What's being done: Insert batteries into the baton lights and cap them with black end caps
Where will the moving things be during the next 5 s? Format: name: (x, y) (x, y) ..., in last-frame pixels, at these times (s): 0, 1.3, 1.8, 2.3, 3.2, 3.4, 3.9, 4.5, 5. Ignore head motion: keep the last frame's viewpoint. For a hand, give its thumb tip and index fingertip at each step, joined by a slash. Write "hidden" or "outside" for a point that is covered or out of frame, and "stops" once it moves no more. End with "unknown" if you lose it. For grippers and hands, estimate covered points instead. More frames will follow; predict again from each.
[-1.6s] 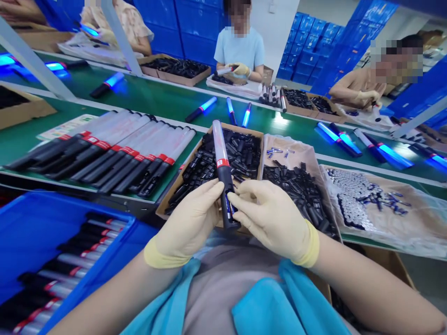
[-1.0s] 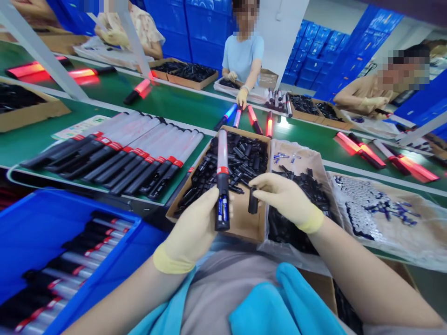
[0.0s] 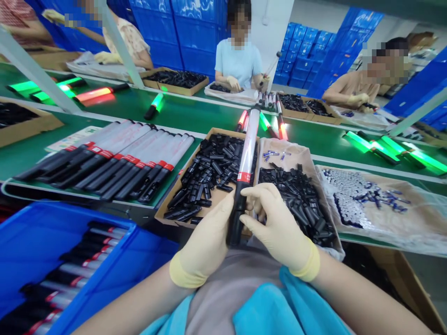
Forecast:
baton light with black handle: (244, 179) (276, 127) (276, 127) (276, 127) hidden hidden hidden hidden hidden
baton light with black handle: (167, 167) (163, 169) (210, 172) (273, 176) (275, 179) (269, 173) (258, 170) (253, 166) (257, 165)
small blue battery: hidden hidden hidden hidden (276, 207) (272, 207) (265, 203) (262, 195) (266, 198)
left hand: (236, 197)/(249, 188) (150, 187)/(149, 191) unknown
right hand: (247, 215)/(238, 199) (258, 136)/(257, 131) (390, 208)/(389, 208) (377, 191)/(377, 189) (290, 210)/(281, 206) (276, 214)/(273, 210) (277, 202)/(280, 214) (265, 202)/(262, 202) (273, 206)/(267, 205)

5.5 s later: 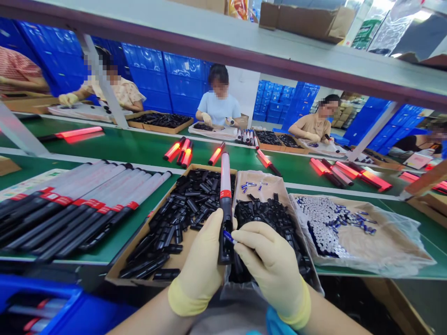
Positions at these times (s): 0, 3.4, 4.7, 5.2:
baton light with black handle: (226, 200) hidden (215, 202) (206, 212)
small blue battery: (228, 236) hidden (210, 221) hidden
right hand: (240, 243)/(230, 236) (345, 238)/(349, 243) (348, 242)/(343, 244) (323, 225)/(321, 222)

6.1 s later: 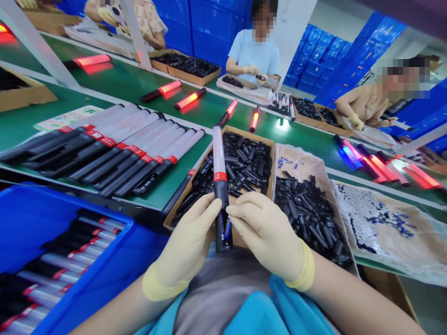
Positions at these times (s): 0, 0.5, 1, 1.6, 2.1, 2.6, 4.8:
baton light with black handle: (221, 184) (186, 171) (203, 175) (200, 177) (268, 183) (283, 188) hidden
baton light with black handle: (172, 160) (172, 160) (172, 160) (172, 160) (172, 160) (172, 160) (289, 179)
black plastic cap: hidden hidden hidden (229, 189) (262, 228) (275, 235) hidden
small blue battery: (228, 227) (198, 203) (204, 214) (202, 220) hidden hidden hidden
left hand: (224, 198)/(230, 193) (188, 184)/(201, 182) (201, 188)/(212, 190) (200, 190)/(208, 195) (266, 207)/(271, 203) (280, 233)/(279, 204) (308, 197)/(308, 196)
right hand: (234, 216)/(225, 216) (252, 192)/(246, 189) (296, 205)/(286, 203) (234, 192)/(231, 194) (269, 224)/(262, 209) (282, 231)/(283, 209) (397, 246)/(398, 252)

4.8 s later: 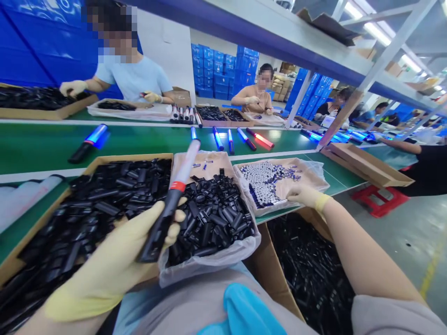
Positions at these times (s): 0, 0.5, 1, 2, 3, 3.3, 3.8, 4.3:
baton light with black handle: (175, 194) (197, 206) (189, 207) (189, 204) (192, 206) (178, 201) (182, 201) (177, 208)
small blue battery: hidden (198, 245) (186, 241) (192, 241) hidden hidden hidden hidden
small blue battery: hidden hidden hidden hidden (200, 228) (180, 229) (183, 230) hidden
left hand: (170, 208)/(181, 204) (189, 214)/(208, 218) (183, 216)/(200, 215) (188, 214)/(199, 210) (191, 214)/(204, 210) (173, 215)/(187, 205) (180, 216)/(193, 206) (176, 220)/(188, 217)
right hand: (290, 197)/(292, 201) (203, 252)/(196, 248) (196, 244)/(190, 242) (288, 193)/(287, 196) (210, 252)/(204, 225) (282, 191)/(277, 193) (287, 199)/(286, 202) (179, 230)/(182, 232)

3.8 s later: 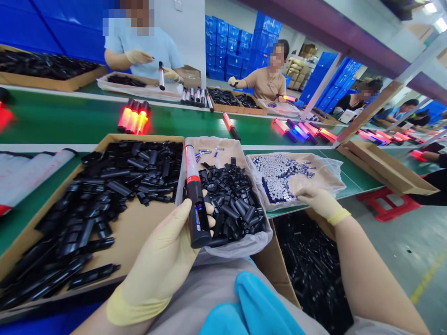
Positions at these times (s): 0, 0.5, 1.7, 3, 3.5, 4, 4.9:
baton light with black handle: (195, 188) (200, 192) (126, 201) (161, 193) (164, 187) (138, 182) (190, 130)
black plastic cap: hidden hidden hidden (102, 255) (116, 253) hidden hidden
small blue battery: hidden (198, 237) (35, 267) hidden hidden hidden hidden
left hand: (194, 205)/(209, 195) (193, 210)/(205, 208) (34, 237)/(64, 221) (113, 223)/(116, 214) (133, 247)/(137, 213) (77, 210)/(98, 209) outside
right hand: (300, 196)/(298, 198) (197, 222)/(200, 224) (68, 244)/(31, 248) (115, 230)/(95, 246) (119, 246)/(86, 234) (50, 326)/(17, 284) (172, 145)/(170, 142)

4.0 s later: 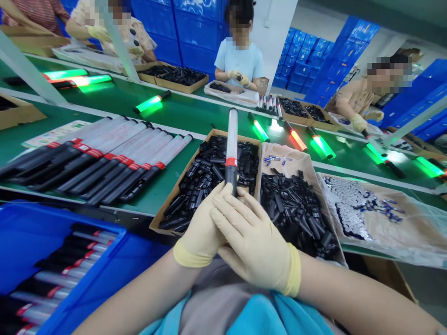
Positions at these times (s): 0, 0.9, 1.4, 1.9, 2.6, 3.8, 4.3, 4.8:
baton light with black handle: (231, 167) (262, 132) (283, 132) (283, 132) (283, 132) hidden hidden hidden
baton light with black handle: (160, 167) (153, 169) (202, 165) (259, 162) (306, 208) (297, 207) (275, 193) (284, 197)
small blue battery: hidden hidden hidden hidden hidden (328, 257) (286, 234) (298, 239)
left hand: (228, 180)/(235, 182) (144, 177)/(148, 180) unknown
right hand: (222, 248)/(212, 214) (255, 143)/(252, 140) (323, 156)/(320, 154) (365, 217)/(360, 216) (362, 215)/(362, 215) (335, 268)/(334, 263) (368, 215)/(354, 208) (369, 217)/(364, 215)

